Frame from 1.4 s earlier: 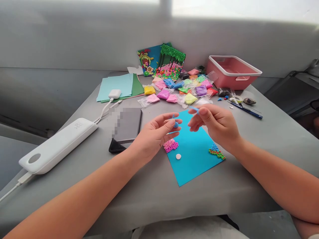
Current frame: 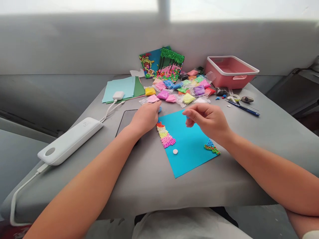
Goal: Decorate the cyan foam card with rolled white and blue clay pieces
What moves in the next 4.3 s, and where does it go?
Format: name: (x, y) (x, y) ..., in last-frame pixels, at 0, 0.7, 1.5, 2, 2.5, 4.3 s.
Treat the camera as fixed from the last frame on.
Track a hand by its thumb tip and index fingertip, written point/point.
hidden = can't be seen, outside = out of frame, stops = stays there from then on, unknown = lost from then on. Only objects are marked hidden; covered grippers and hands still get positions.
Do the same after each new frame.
small blue clay roll: hidden (190, 107) hidden hidden hidden (169, 125)
left hand: (159, 111)/(163, 104) (159, 94)/(166, 101) (162, 100)/(191, 106) (146, 100)/(173, 100) (147, 100)/(167, 99) (143, 100)/(169, 99)
right hand: (185, 111)/(182, 113) (189, 105)/(184, 107) (182, 129)/(168, 126) (169, 156)/(158, 132) (168, 162)/(155, 133) (172, 147)/(160, 119)

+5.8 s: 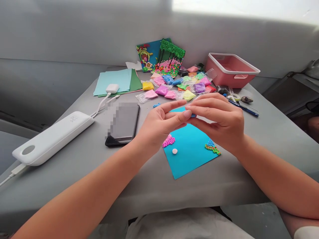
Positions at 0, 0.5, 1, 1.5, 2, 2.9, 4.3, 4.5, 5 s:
small blue clay roll: (193, 116) (197, 112) (197, 113) (199, 117) (199, 119) (204, 122) (200, 123) stops
left hand: (193, 108)/(188, 102) (184, 100)/(187, 104) (188, 104)/(195, 107) (195, 113)/(198, 106) (197, 113)/(200, 103) (193, 109)/(199, 106) (198, 115)/(201, 108) (191, 106)/(201, 110) (191, 108)/(201, 111)
right hand: (187, 119)/(183, 114) (190, 115)/(189, 111) (191, 118)/(189, 116) (191, 124)/(192, 113) (191, 123)/(190, 116) (198, 129)/(192, 126) (189, 128)/(187, 113) (191, 126)/(189, 117) (191, 127)/(190, 122)

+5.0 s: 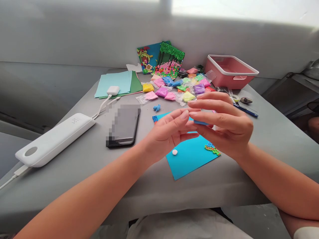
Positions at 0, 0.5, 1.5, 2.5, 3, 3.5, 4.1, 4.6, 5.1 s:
blue clay lump: (157, 108) (157, 108) (157, 108) (157, 108) (157, 108) (157, 108) (165, 103) (163, 103) (163, 108)
small blue clay roll: (200, 122) (199, 123) (202, 104) (201, 119) (201, 119) (201, 119) (201, 119) (192, 109) (187, 112)
left hand: (190, 110)/(200, 113) (197, 117)/(200, 109) (174, 99)/(179, 104) (197, 127)/(194, 123) (187, 82)/(189, 80) (166, 109)/(163, 105) (169, 99)/(168, 100) (172, 106)/(171, 105) (168, 103)/(171, 105)
right hand: (191, 128)/(189, 124) (188, 124)/(185, 120) (195, 107)/(192, 102) (226, 70)/(220, 96) (199, 98)/(199, 103) (204, 106)/(211, 104) (210, 110)/(206, 111) (193, 110)/(194, 109) (188, 113)/(184, 113)

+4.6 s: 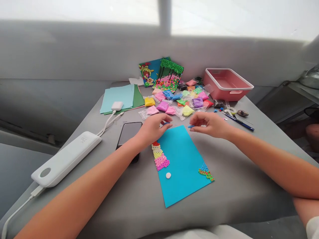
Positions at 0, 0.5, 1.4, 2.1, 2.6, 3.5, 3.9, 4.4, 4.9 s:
small blue clay roll: (191, 126) (187, 130) (195, 120) hidden hidden (202, 139) hidden hidden hidden
left hand: (173, 124)/(172, 122) (169, 122)/(172, 122) (182, 124)/(182, 125) (181, 124)/(180, 127) (184, 128)/(181, 127) (190, 174)/(180, 159) (185, 168)/(177, 155) (182, 162)/(177, 152) (183, 161)/(178, 152)
right hand: (192, 129)/(193, 126) (187, 132)/(184, 131) (193, 122)/(188, 120) (191, 125)/(190, 123) (190, 128)/(189, 131) (210, 145)/(202, 143) (210, 146)/(203, 141) (210, 154)/(199, 143) (210, 154)/(200, 141)

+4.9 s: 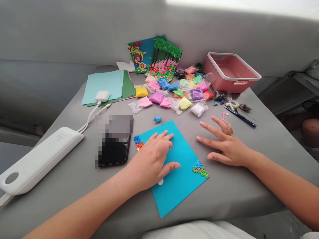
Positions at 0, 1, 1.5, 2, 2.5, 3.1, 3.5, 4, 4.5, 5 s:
left hand: (177, 163)/(171, 152) (169, 147)/(178, 142) (188, 170)/(187, 151) (181, 155)/(182, 150) (177, 149)/(176, 146) (177, 151)/(176, 148) (176, 150)/(175, 147) (175, 150)/(174, 146) (176, 150)/(175, 147) (177, 150)/(177, 147)
right hand: (207, 153)/(197, 139) (206, 151)/(197, 135) (197, 174)/(190, 160) (207, 152)/(202, 152) (207, 148)/(201, 148) (213, 154)/(206, 148) (214, 155)/(204, 151) (213, 161)/(202, 155) (213, 164)/(201, 157) (210, 161)/(200, 149)

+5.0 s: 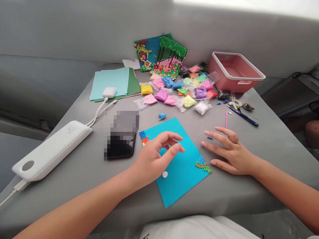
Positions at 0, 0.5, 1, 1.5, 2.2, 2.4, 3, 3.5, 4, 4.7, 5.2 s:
small blue clay roll: (210, 137) (210, 137) (210, 137) (210, 137) (210, 137) (212, 136) (192, 146) (168, 159) (183, 145) (203, 127) hidden
left hand: (182, 145)/(182, 142) (182, 145)/(182, 142) (182, 145)/(182, 143) (182, 144)/(182, 143) (183, 144)/(182, 142) (178, 145)/(179, 139) (183, 157)/(179, 145) (172, 162)/(169, 147) (175, 152)/(174, 148) (188, 127)/(185, 130) (175, 110)/(192, 118)
right hand: (212, 158)/(203, 146) (212, 162)/(201, 145) (212, 164)/(200, 146) (215, 158)/(205, 140) (212, 138)/(207, 135) (215, 137)/(212, 137) (182, 161)/(174, 159) (169, 163)/(167, 162) (178, 159)/(184, 163) (202, 128)/(199, 127) (191, 133)/(181, 132)

